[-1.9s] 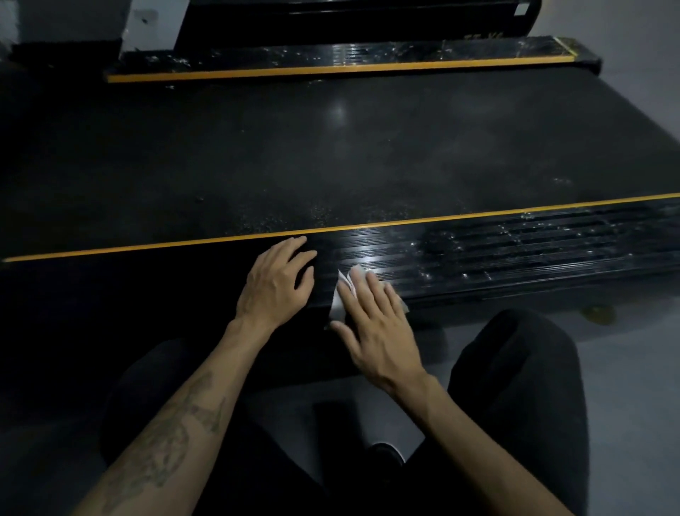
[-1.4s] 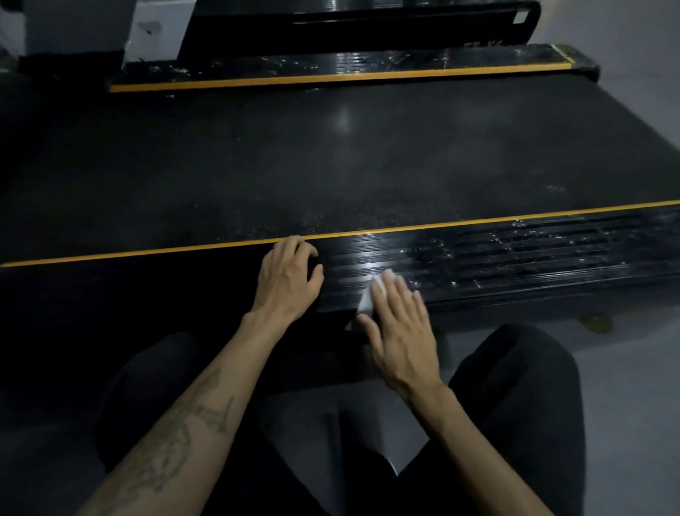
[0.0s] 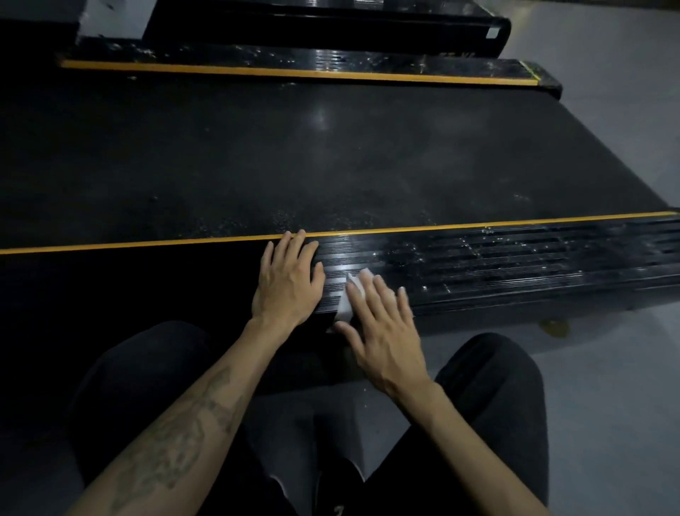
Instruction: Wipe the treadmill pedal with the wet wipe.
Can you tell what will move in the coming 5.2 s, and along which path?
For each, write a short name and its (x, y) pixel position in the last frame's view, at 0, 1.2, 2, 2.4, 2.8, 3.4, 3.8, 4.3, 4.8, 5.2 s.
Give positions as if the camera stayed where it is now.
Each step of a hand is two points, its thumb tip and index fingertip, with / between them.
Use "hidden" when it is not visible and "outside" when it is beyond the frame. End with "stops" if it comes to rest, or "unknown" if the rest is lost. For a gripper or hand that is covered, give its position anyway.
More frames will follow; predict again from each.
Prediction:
white wet wipe: (356, 291) (381, 278) (389, 269) (385, 267) (373, 267) (373, 264) (370, 259) (360, 256) (346, 253) (348, 248)
right hand: (341, 321)/(356, 281) (366, 290)/(380, 260) (374, 274)/(394, 252) (368, 273)/(384, 251) (356, 275)/(375, 251) (357, 272)/(367, 242) (356, 262)/(371, 234) (342, 262)/(357, 232) (335, 257)/(335, 229) (338, 251)/(337, 223)

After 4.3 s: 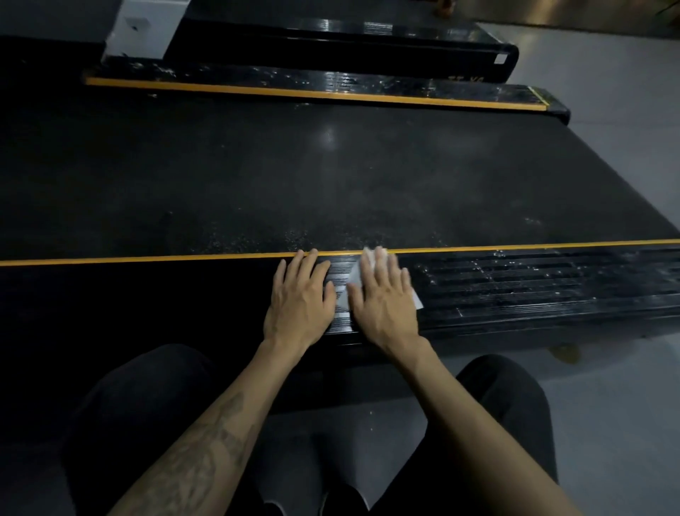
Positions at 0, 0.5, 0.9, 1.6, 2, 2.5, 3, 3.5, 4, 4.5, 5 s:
white wet wipe: (372, 277) (358, 274) (360, 268) (376, 270) (374, 265) (402, 262) (399, 268) (412, 267) (433, 272) (402, 279) (438, 276)
left hand: (328, 282)/(322, 264) (327, 281)/(321, 263) (324, 282)/(322, 263) (326, 281)/(321, 263) (326, 282)/(321, 263) (329, 284)/(333, 265) (358, 282)/(354, 276) (356, 281)/(355, 267) stops
right hand: (354, 282)/(369, 252) (348, 277)/(347, 248) (350, 271)/(349, 243) (358, 270)/(371, 246) (355, 285)/(359, 260) (379, 275)/(391, 248) (374, 286)/(381, 267) (395, 284)/(400, 263) (404, 279)/(415, 267) (376, 299)/(385, 273) (419, 283)/(421, 269)

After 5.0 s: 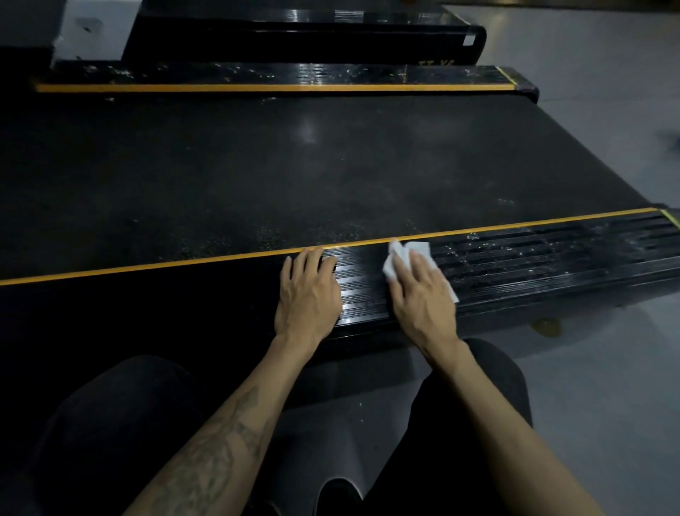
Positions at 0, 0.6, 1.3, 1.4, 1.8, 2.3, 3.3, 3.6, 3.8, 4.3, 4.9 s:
white wet wipe: (412, 264) (378, 276) (381, 285) (403, 280) (407, 280) (398, 289) (423, 286) (414, 287) (410, 287) (405, 295) (451, 283)
left hand: (329, 278)/(327, 261) (329, 278)/(328, 261) (337, 276)/(333, 260) (337, 276)/(333, 261) (337, 277)/(333, 260) (337, 277)/(333, 262) (355, 277)/(350, 264) (394, 271)/(397, 264) (388, 275)/(399, 258) (384, 274)/(394, 252) (386, 274)/(396, 250)
right hand: (393, 273)/(396, 258) (358, 298)/(364, 274) (357, 308)/(372, 282) (380, 294)/(394, 273) (381, 295)/(402, 274) (367, 312)/(387, 286) (390, 303)/(413, 287) (383, 306)/(403, 281) (382, 307)/(399, 284) (385, 322)/(398, 294) (434, 299)/(441, 282)

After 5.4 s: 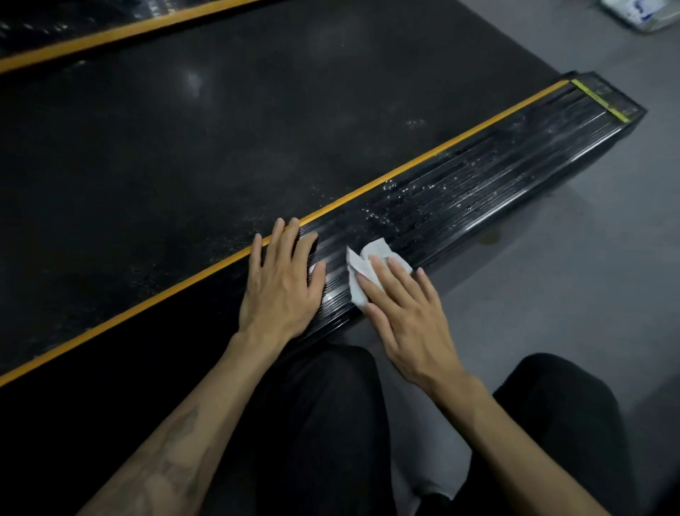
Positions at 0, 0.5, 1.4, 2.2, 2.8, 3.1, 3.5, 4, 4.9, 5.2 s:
white wet wipe: (372, 266) (395, 253) (358, 270) (363, 257) (373, 245) (389, 233) (378, 233) (364, 237) (358, 243) (359, 241)
left hand: (319, 262)/(307, 235) (315, 259)/(301, 224) (309, 257)/(288, 225) stops
right hand: (373, 301)/(364, 269) (377, 289)/(387, 255) (349, 314)/(346, 272) (353, 294)/(348, 257) (348, 276)/(355, 242) (367, 259)/(378, 231) (353, 256)/(362, 227) (350, 265)/(350, 234) (331, 281)/(331, 244) (340, 287)/(338, 252)

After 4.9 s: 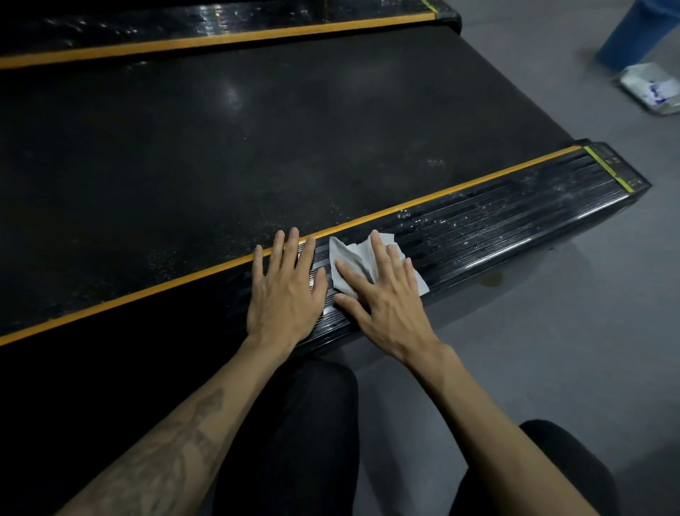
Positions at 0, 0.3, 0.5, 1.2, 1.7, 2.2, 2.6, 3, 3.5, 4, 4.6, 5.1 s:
white wet wipe: (368, 262) (369, 261) (383, 249) (385, 251) (371, 256) (356, 261) (373, 247) (381, 237) (350, 251) (377, 225) (340, 234) (383, 220)
right hand: (337, 293)/(342, 260) (345, 301)/(348, 268) (354, 277)/(364, 247) (359, 277)/(370, 254) (340, 277)/(354, 249) (348, 291)/(351, 259) (363, 272)/(361, 242) (366, 256)/(370, 230) (343, 285)/(334, 259) (370, 250)/(366, 224) (338, 260)/(330, 234) (371, 242)/(371, 223)

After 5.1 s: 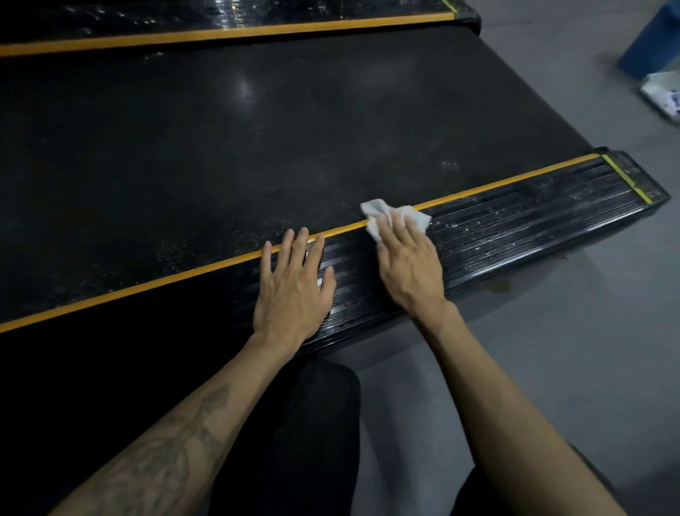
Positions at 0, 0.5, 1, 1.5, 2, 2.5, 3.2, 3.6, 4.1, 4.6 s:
white wet wipe: (394, 221) (381, 232) (393, 233) (423, 217) (397, 223) (423, 209) (414, 213) (436, 222) (432, 241) (430, 230)
left hand: (329, 266)/(315, 237) (329, 266)/(315, 236) (330, 268)/(331, 247) (361, 248)/(351, 230) (358, 244)/(354, 223) stops
right hand: (381, 244)/(382, 224) (357, 255)/(369, 230) (379, 253)/(385, 227) (402, 228)/(418, 208) (385, 248)/(384, 225) (416, 225)/(414, 209) (407, 234)/(404, 211) (420, 239)/(428, 220) (396, 250)/(420, 237) (411, 243)/(422, 225)

